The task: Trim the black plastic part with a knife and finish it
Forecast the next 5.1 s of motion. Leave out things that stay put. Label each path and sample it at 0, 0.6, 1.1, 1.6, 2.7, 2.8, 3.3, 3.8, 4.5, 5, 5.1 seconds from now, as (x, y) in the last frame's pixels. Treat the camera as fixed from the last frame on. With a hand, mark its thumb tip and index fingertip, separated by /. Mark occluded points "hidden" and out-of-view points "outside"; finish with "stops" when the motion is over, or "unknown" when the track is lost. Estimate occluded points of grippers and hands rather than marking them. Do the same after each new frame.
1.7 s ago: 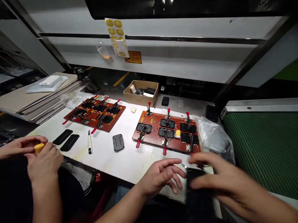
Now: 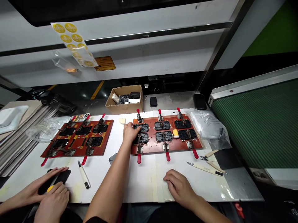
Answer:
black plastic cover: (142, 138) (142, 138) (142, 138) (142, 138) (142, 138) (142, 138) (141, 138) (165, 185) (170, 191) (156, 190) (151, 193)
cream-handled cutting pliers: (210, 160) (210, 160) (210, 160) (210, 160) (210, 160) (210, 160) (210, 160) (210, 160) (214, 156) (191, 184) (176, 205)
left hand: (138, 126)/(134, 124) (123, 160)/(122, 157) (128, 180)/(132, 178) (131, 180)/(133, 178) unknown
right hand: (171, 181)/(165, 182) (139, 117)/(143, 121) (135, 109)/(142, 113) (134, 113)/(140, 113) (180, 192)/(178, 193) (181, 192)/(178, 193) (182, 190)/(178, 191) (180, 201)/(177, 176) (218, 163)/(221, 165) (196, 198)/(190, 182) outside/(171, 197)

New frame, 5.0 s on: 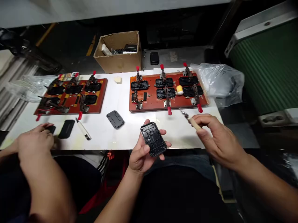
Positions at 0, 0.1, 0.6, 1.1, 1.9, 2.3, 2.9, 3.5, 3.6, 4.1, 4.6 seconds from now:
black plastic cover: (154, 139) (148, 141) (143, 145) (143, 144) (154, 147) (74, 108) (148, 116) (163, 146) (164, 145) (168, 150) (165, 151)
cream-handled craft knife: (202, 124) (202, 124) (202, 124) (202, 124) (202, 124) (192, 135) (191, 140) (173, 154) (173, 153) (180, 134) (188, 131)
cream-handled cutting pliers: (194, 123) (177, 137) (156, 149) (158, 143) (212, 114) (214, 115) stops
left hand: (152, 145)/(148, 121) (143, 148)/(142, 123) (139, 150)/(140, 126) (139, 148)/(146, 128) (162, 150)/(154, 128) (100, 79)/(66, 53) (155, 118)/(147, 101) (172, 152)/(168, 133) (173, 152)/(169, 133) (178, 156)/(175, 137) (181, 152)/(173, 132)
right hand: (199, 131)/(193, 122) (179, 149)/(171, 130) (150, 166)/(150, 152) (156, 151)/(165, 149) (213, 118)/(210, 111) (194, 141)/(189, 133) (199, 146)/(190, 132) (181, 153)/(169, 146) (181, 152)/(170, 146) (186, 136)/(178, 130) (182, 132)/(185, 136)

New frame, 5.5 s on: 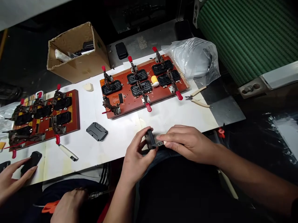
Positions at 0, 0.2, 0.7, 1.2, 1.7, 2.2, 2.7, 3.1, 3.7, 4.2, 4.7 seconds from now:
black plastic cover: (150, 139) (150, 140) (159, 148) (143, 135) (147, 131) (150, 133) stops
cream-handled craft knife: (163, 143) (162, 144) (164, 123) (175, 117) (179, 114) stops
small yellow-capped white cylinder: (155, 81) (155, 81) (155, 81) (155, 81) (151, 82) (156, 132) (154, 131) (152, 123) (155, 136) (161, 139) (157, 130)
left hand: (156, 146)/(152, 129) (155, 147)/(151, 130) (162, 155)/(160, 135) (152, 134)/(138, 123) (151, 139)/(144, 121) (156, 142)/(147, 124) (159, 142)/(147, 122) (159, 141)/(148, 122) stops
right hand: (167, 144)/(156, 139) (165, 147)/(155, 142) (168, 127)/(161, 123) (176, 122)/(172, 114) (150, 81)/(150, 77) (158, 138)/(150, 132) (152, 129)/(151, 126) (152, 128)/(152, 126) (159, 138)/(155, 140) (159, 137)/(154, 138) (157, 133)/(154, 130)

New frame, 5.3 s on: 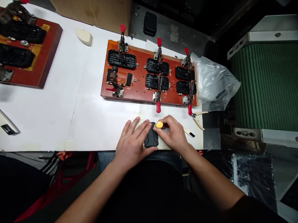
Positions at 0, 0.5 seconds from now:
small yellow-capped white cylinder: (159, 125) (192, 82)
right hand: (155, 128)/(159, 125) (186, 88)/(193, 71)

